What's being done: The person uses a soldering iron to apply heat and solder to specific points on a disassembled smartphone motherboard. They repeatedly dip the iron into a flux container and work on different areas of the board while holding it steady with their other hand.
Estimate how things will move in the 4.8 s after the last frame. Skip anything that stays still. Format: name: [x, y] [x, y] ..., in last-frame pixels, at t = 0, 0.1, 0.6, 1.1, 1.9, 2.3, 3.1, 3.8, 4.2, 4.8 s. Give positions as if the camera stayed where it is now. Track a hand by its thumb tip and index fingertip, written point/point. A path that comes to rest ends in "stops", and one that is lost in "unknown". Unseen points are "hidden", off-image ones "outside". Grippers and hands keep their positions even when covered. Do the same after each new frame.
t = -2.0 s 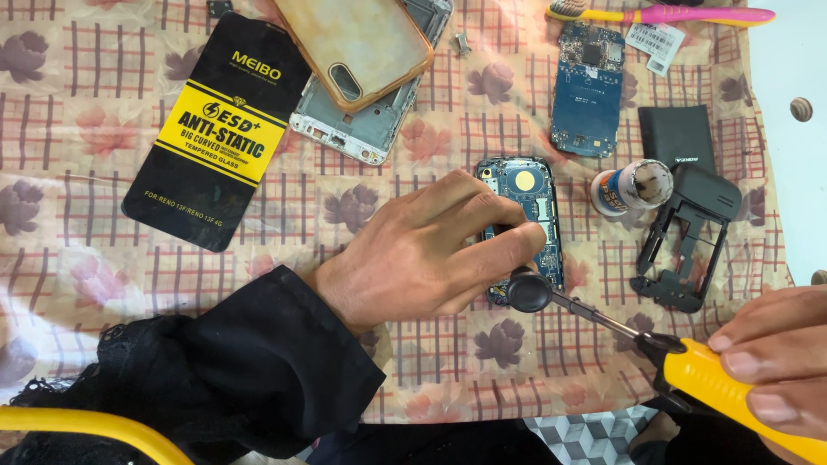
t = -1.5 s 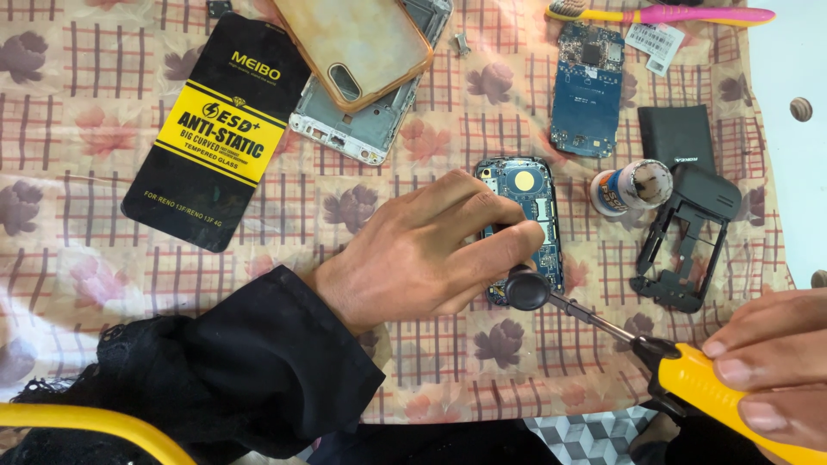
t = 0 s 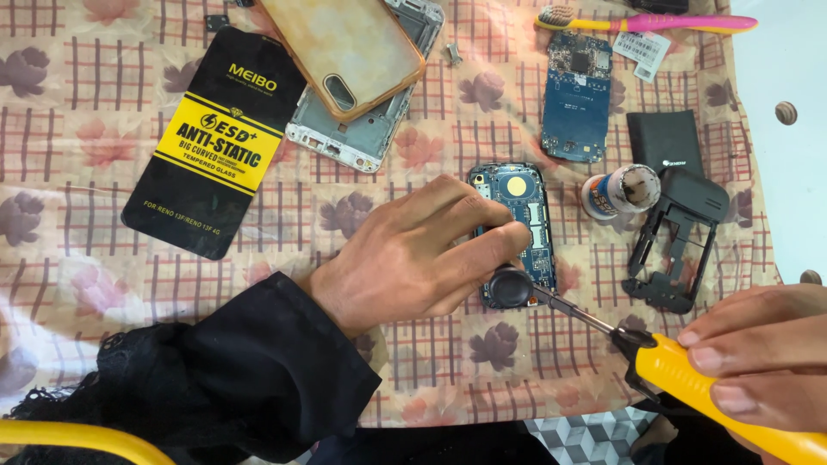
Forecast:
yellow soldering iron: [669, 366] [669, 366] [665, 362] [781, 352] [796, 209] [738, 206] [792, 211] [729, 284] [686, 302] [678, 312]
small round black speaker: [510, 287] [508, 286] [502, 284] [497, 280] [487, 270] [494, 276] [500, 277] [491, 254] [499, 254] [507, 255]
left hand: [488, 258]/[518, 233] [489, 258]/[517, 232] [488, 257]/[512, 230] [484, 256]/[508, 228] [460, 254]/[499, 227] [470, 259]/[504, 230] [471, 257]/[507, 228] [457, 247]/[499, 213] [465, 240]/[504, 211] [479, 238]/[511, 212]
right hand: [716, 420]/[728, 384] [719, 420]/[732, 384] [718, 417]/[729, 384] [775, 394]/[777, 351] outside/[819, 211] outside/[780, 196] outside/[820, 218] [764, 289]/[787, 279] [707, 310]/[751, 307] [692, 333]/[733, 320]

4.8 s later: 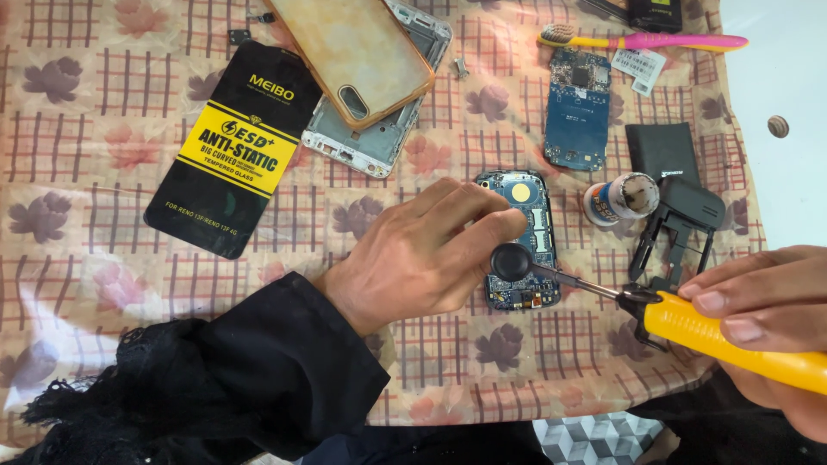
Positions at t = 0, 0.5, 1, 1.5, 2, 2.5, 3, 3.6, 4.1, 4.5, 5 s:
yellow soldering iron: [678, 319] [680, 326] [680, 326] [688, 332] [677, 338] [671, 339] [658, 336] [653, 332] [643, 331] [672, 322] [660, 319]
small round black speaker: [510, 261] [514, 264] [516, 266] [519, 270] [500, 268] [493, 264] [489, 265] [484, 256] [490, 266] [489, 261] [496, 269]
left hand: [483, 245]/[515, 218] [488, 248]/[518, 220] [489, 253]/[519, 222] [490, 256]/[520, 223] [470, 256]/[508, 223] [466, 257]/[502, 223] [460, 258]/[501, 225] [474, 256]/[500, 218] [466, 255]/[501, 225] [463, 250]/[499, 223] [471, 253]/[505, 226]
right hand: [693, 340]/[733, 327] [775, 398]/[742, 336] [747, 372]/[746, 337] [695, 351]/[743, 338] [723, 377]/[740, 351] [735, 385]/[737, 349] [790, 457]/[772, 361] [772, 440]/[766, 350] [749, 442]/[755, 362] [804, 450]/[754, 348] [781, 435]/[753, 340]

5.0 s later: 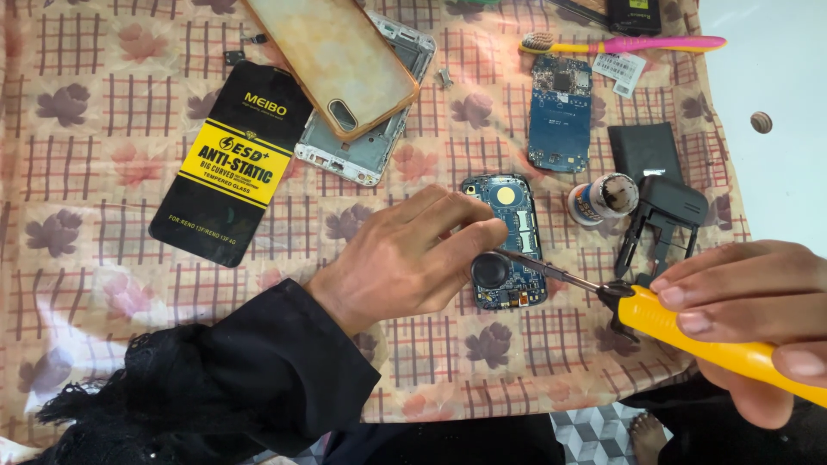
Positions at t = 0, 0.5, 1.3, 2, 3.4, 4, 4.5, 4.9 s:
yellow soldering iron: [653, 315] [658, 317] [671, 319] [665, 325] [682, 328] [674, 326] stops
small round black speaker: [490, 270] [499, 275] [502, 281] [510, 290] [515, 292] [519, 294] [521, 295] [515, 291]
left hand: [466, 255]/[496, 228] [478, 260]/[500, 232] [485, 262]/[504, 238] [484, 270]/[511, 241] [492, 270]/[515, 241] stops
right hand: [772, 427]/[742, 333] [781, 433]/[731, 334] [784, 439]/[729, 334] [774, 443]/[726, 335] [708, 346]/[740, 341] [712, 355]/[728, 336] [736, 390]/[737, 339] [751, 412]/[731, 342]

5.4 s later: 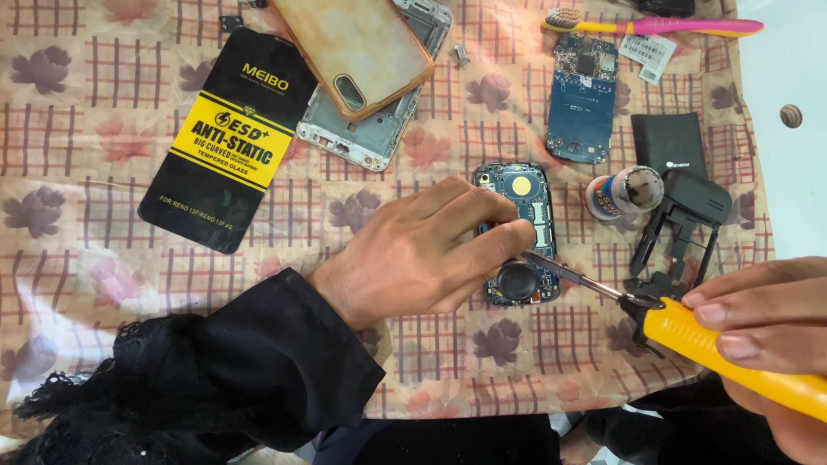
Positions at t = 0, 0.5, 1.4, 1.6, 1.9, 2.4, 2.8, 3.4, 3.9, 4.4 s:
yellow soldering iron: [677, 328] [678, 327] [687, 330] [682, 325] [679, 325] [684, 327] [691, 330] [675, 341] [681, 350] [683, 353]
left hand: [492, 261]/[522, 233] [503, 263]/[525, 235] [505, 262]/[526, 234] [499, 260]/[527, 231] [505, 259]/[527, 231] [515, 262]/[533, 232] [513, 261]/[530, 232] [496, 261]/[520, 233] stops
right hand: [732, 378]/[742, 343] [752, 383]/[741, 342] [725, 358]/[730, 332] [753, 385]/[743, 345] [766, 406]/[739, 342] [787, 420]/[739, 341] [791, 410]/[753, 350] [711, 356]/[731, 350] [726, 403]/[736, 363] [728, 395]/[741, 365]

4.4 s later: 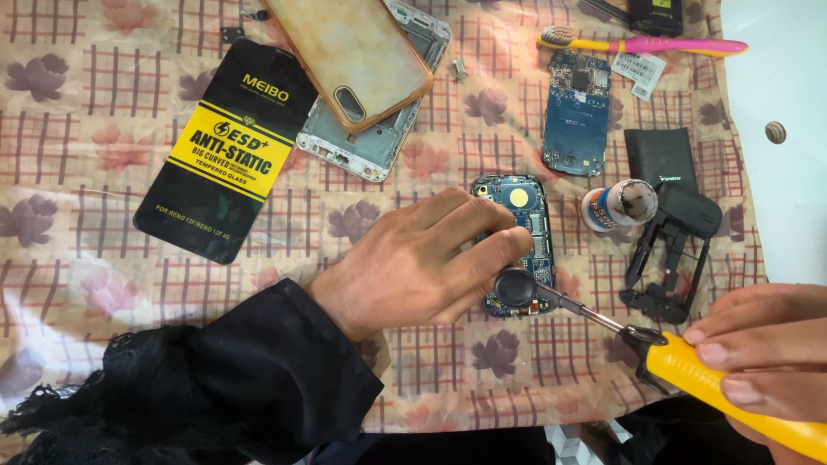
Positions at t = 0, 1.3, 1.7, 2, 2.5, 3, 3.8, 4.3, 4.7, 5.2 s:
yellow soldering iron: [677, 363] [701, 373] [708, 371] [708, 366] [720, 367] [712, 370] [714, 368] [721, 368] [716, 367] [711, 365]
right hand: [722, 405]/[734, 375] [728, 406]/[763, 395] [731, 398]/[775, 389] [758, 390]/[781, 384] [747, 386]/[792, 380] [763, 396]/[783, 391] [783, 392]/[788, 387] [751, 392]/[792, 383] [763, 391]/[790, 383] [759, 390]/[781, 385]

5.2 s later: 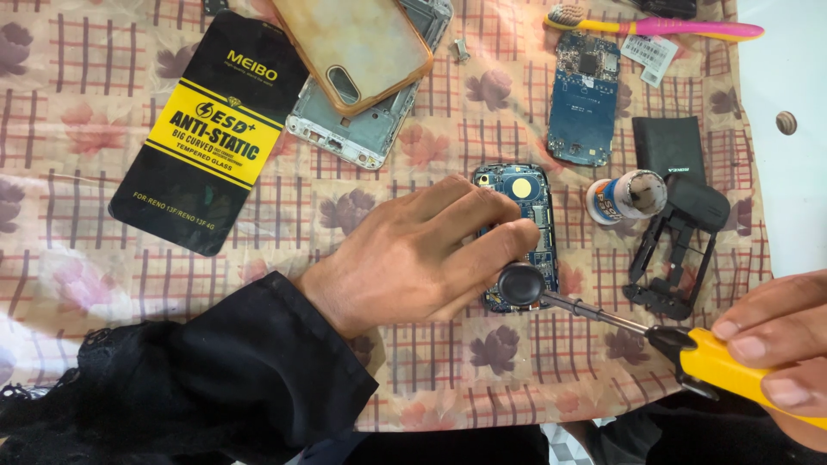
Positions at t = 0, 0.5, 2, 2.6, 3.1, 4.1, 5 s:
yellow soldering iron: [707, 358] [702, 347] [698, 362] [691, 364] [695, 365] [691, 365] [686, 367]
right hand: [753, 383]/[776, 379] [745, 381]/[774, 386] [751, 395]/[765, 379] [757, 400]/[771, 393] [741, 388]/[768, 392] [742, 397]/[770, 394] [738, 406]/[752, 403]

